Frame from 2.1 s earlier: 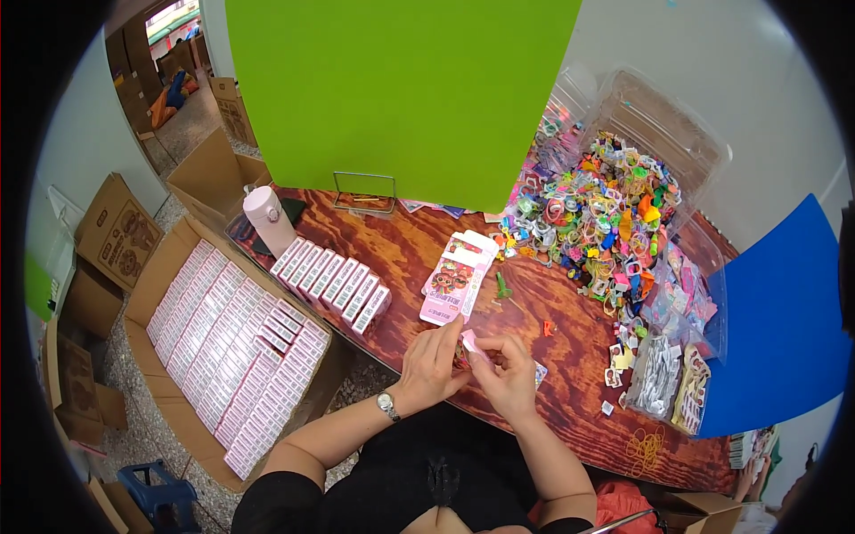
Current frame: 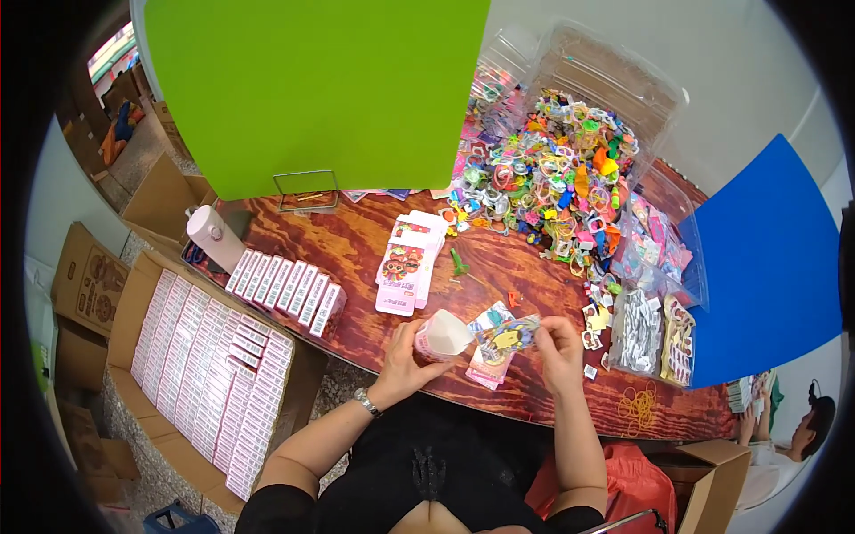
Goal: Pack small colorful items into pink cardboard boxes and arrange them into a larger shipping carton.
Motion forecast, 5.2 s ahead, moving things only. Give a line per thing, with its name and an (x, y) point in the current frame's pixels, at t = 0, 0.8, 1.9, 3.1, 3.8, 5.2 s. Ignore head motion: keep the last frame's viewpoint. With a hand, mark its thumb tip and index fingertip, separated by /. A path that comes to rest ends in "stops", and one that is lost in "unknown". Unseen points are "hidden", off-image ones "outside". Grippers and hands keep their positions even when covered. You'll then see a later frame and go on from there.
pink cardboard box: (437, 339) (439, 348) (443, 351) (441, 348) (441, 349) (473, 329)
cartoon cards with yellow figure: (512, 336) (453, 347) hidden hidden hidden hidden
small yellow picture tiles: hidden hidden (596, 318) (569, 316) (586, 311) (500, 310)
left hand: (449, 365)/(426, 321) (446, 368)/(427, 326) (446, 372)/(432, 328) (444, 373)/(431, 328) (444, 376)/(433, 327) (482, 348)/(468, 301)
right hand: (534, 330)/(533, 326) (472, 351)/(467, 340) (561, 371)/(571, 354) (578, 320)/(584, 311) (590, 310)/(596, 303) (496, 321)/(497, 301)

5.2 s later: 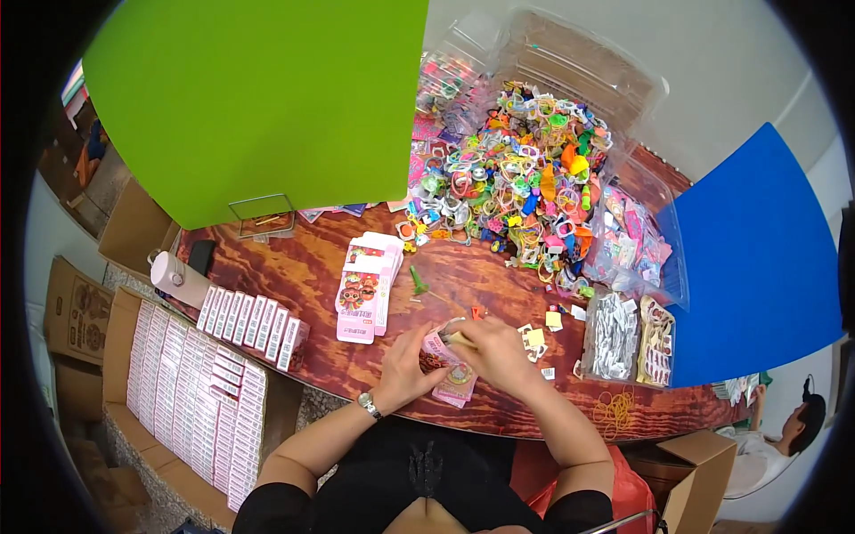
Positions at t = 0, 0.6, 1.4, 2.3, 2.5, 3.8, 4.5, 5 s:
pink cardboard box: (437, 350) (428, 347) (421, 347) (422, 338) (426, 335) (434, 345) (422, 345) (420, 346)
small yellowish plastic ring: hidden hidden (487, 310) (480, 305) (451, 306) hidden hidden hidden
left hand: (448, 367)/(429, 322) (436, 371)/(411, 322) (429, 372)/(404, 322) (430, 364)/(405, 319) (433, 358)/(407, 315) (440, 369)/(421, 332) (432, 365)/(406, 312) (432, 366)/(405, 313)
right hand: (457, 345)/(456, 325) (519, 283)/(527, 275) (496, 295)/(493, 289) (482, 306)/(483, 298) (469, 314)/(463, 303) (447, 350)/(447, 329) (438, 348)/(436, 330) (442, 353)/(431, 333)

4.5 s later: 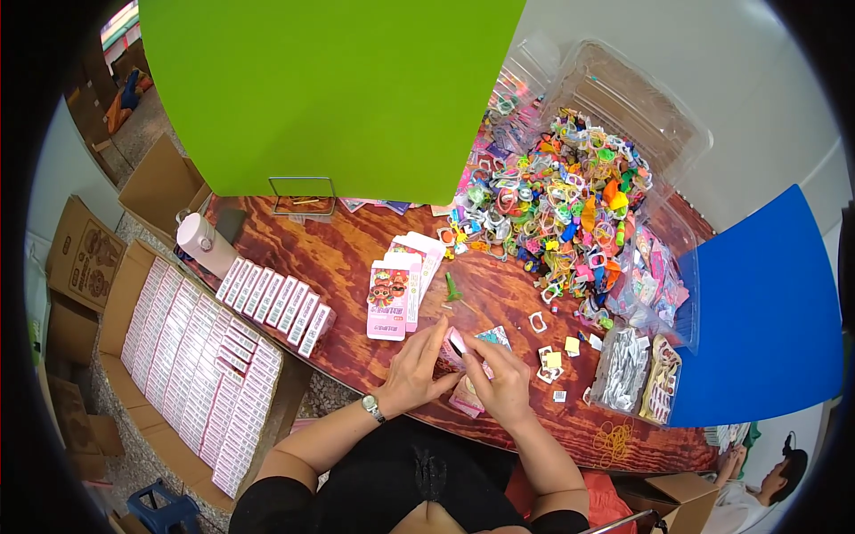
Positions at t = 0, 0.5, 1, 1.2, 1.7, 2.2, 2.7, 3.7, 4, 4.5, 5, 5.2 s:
pink cardboard box: (454, 351) (452, 352) (454, 355) (449, 352) (397, 358) (320, 315) (329, 331) stops
pink cardboard box: (387, 296) (387, 296) (387, 296) (387, 296) (387, 296) (389, 300) (396, 331) (451, 353) (437, 355) (442, 353) (447, 354) (465, 341)
left hand: (455, 372)/(442, 317) (455, 373)/(441, 317) (453, 373)/(436, 317) (454, 374)/(437, 318) (395, 378)/(387, 336) (340, 325)/(332, 297) (406, 349)/(380, 305) (448, 370)/(442, 341) (446, 370)/(433, 325) (445, 371)/(430, 320) (451, 373)/(437, 318) (457, 387)/(428, 320)
right hand: (468, 356)/(470, 339) (469, 362)/(464, 341) (468, 363)/(474, 332) (456, 365)/(463, 333) (428, 361)/(428, 327) (414, 337)/(398, 316) (421, 377)/(406, 366) (472, 347)/(471, 330) (451, 355)/(449, 342) (454, 364)/(452, 348) (463, 357)/(466, 336) (495, 337)/(494, 321)

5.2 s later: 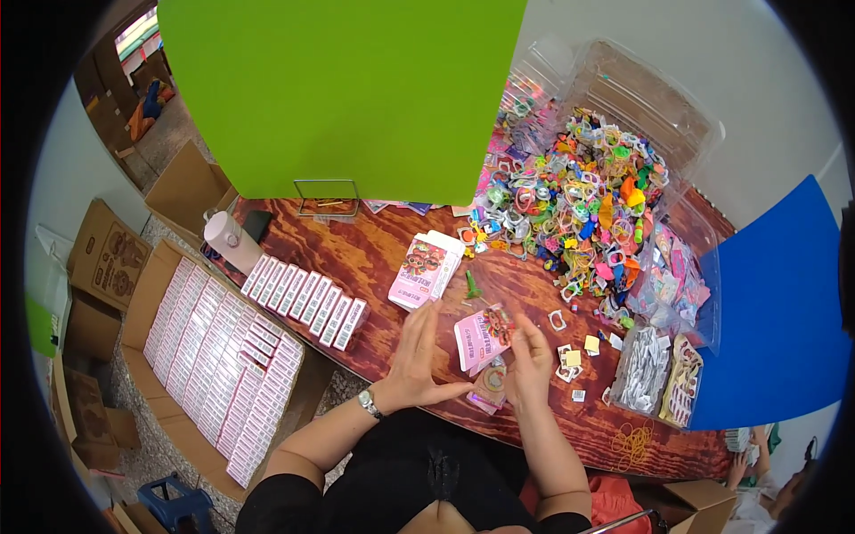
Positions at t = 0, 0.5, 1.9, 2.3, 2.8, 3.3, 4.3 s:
pink cardboard box: (482, 336) (452, 354) (458, 350) (459, 353) (462, 352) (465, 341) (472, 348)
blue card with teal cartoon figure: (509, 341) (507, 341) (471, 351) hidden hidden hidden hidden
left hand: (473, 380)/(444, 313) (460, 372)/(446, 322) (459, 368)/(448, 332) (455, 372)/(445, 335) (460, 373)/(447, 333) (467, 367)/(451, 328) (472, 373)/(456, 327)
right hand: (512, 333)/(512, 317) (505, 348)/(530, 332) (495, 356)/(494, 341) (542, 321)/(556, 305) (567, 310)/(573, 300) (533, 319)/(537, 307) (564, 361)/(577, 356)

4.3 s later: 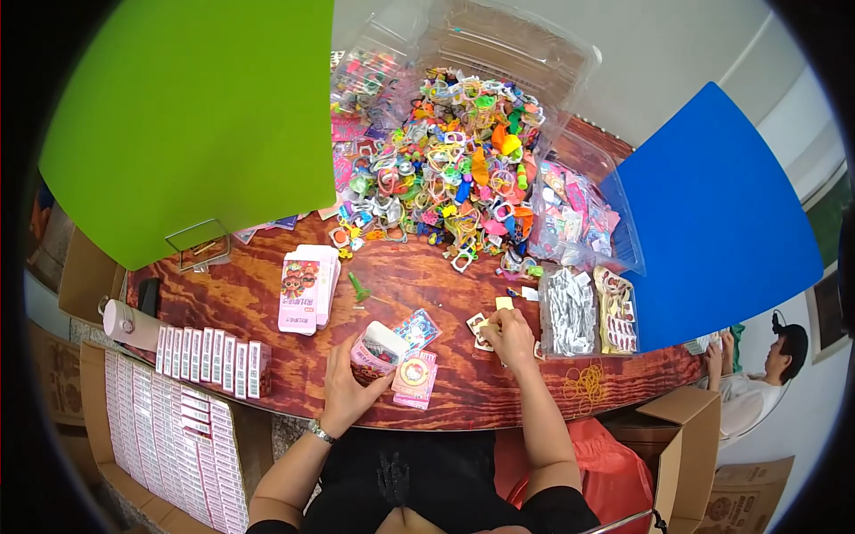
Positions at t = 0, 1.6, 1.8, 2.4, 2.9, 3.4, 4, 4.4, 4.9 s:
pink cardboard box: (378, 352) (386, 358) (390, 358) (394, 363) (395, 363) (397, 360) (389, 356) (391, 358) (388, 364)
small yellow picture tiles: (489, 328) (489, 326) (492, 325) (493, 325) (490, 328) (394, 357) hidden hidden hidden
left hand: (391, 375)/(357, 335) (397, 381)/(368, 338) (400, 383)/(370, 338) (403, 386)/(373, 340) (403, 387)/(373, 342) (408, 377)/(380, 338) (409, 383)/(364, 336) (405, 382)/(378, 351) (404, 382)/(376, 345)
right hand: (484, 329)/(496, 320) (500, 330)/(508, 323) (490, 329)/(498, 317) (488, 333)/(495, 318) (488, 327)/(502, 319) (411, 354)/(416, 343) (405, 368)/(404, 354) (409, 365)/(408, 352) (401, 363)/(398, 350)

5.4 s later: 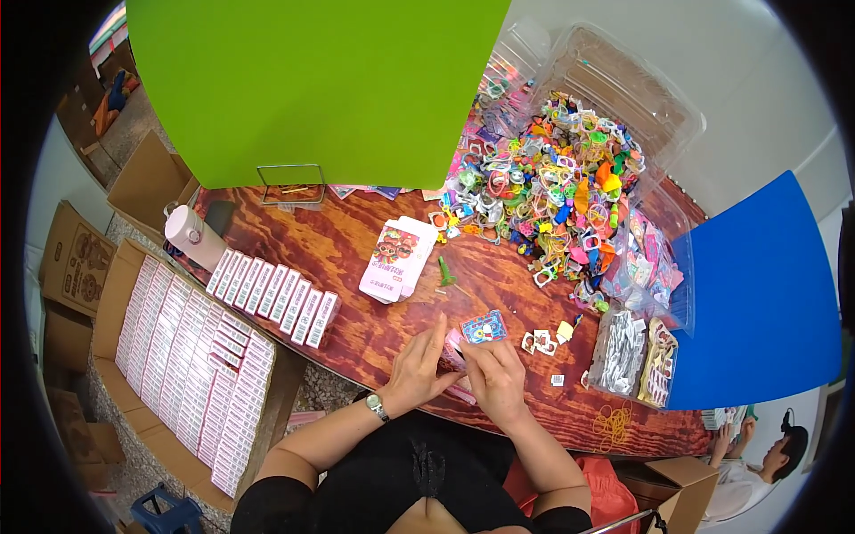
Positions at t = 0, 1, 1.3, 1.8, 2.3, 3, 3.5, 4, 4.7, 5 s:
pink cardboard box: (453, 350) (462, 349) (457, 349) (456, 349) (459, 352) (420, 355) (347, 318) (343, 328) (343, 325) (357, 332)
row of closed pink boxes: (265, 290) (265, 290) (265, 290) (265, 290) (265, 290) (265, 290) (265, 290) (265, 290) (280, 298) (284, 308)
left hand: (454, 373)/(439, 314) (458, 371)/(438, 310) (458, 370)/(439, 311) (451, 372)/(433, 317) (451, 375)/(434, 320) (415, 373)/(411, 318) (348, 330)/(334, 297) (312, 345)/(290, 325) (239, 280)/(236, 276) (239, 287)/(238, 280)
right hand: (468, 359)/(465, 345) (471, 361)/(483, 329) (475, 361)/(472, 337) (475, 364)/(471, 337) (473, 370)/(470, 341) (430, 355)/(428, 325) (368, 343)/(368, 311) (354, 338)/(364, 296) (350, 327)/(356, 294) (367, 356)/(362, 319)

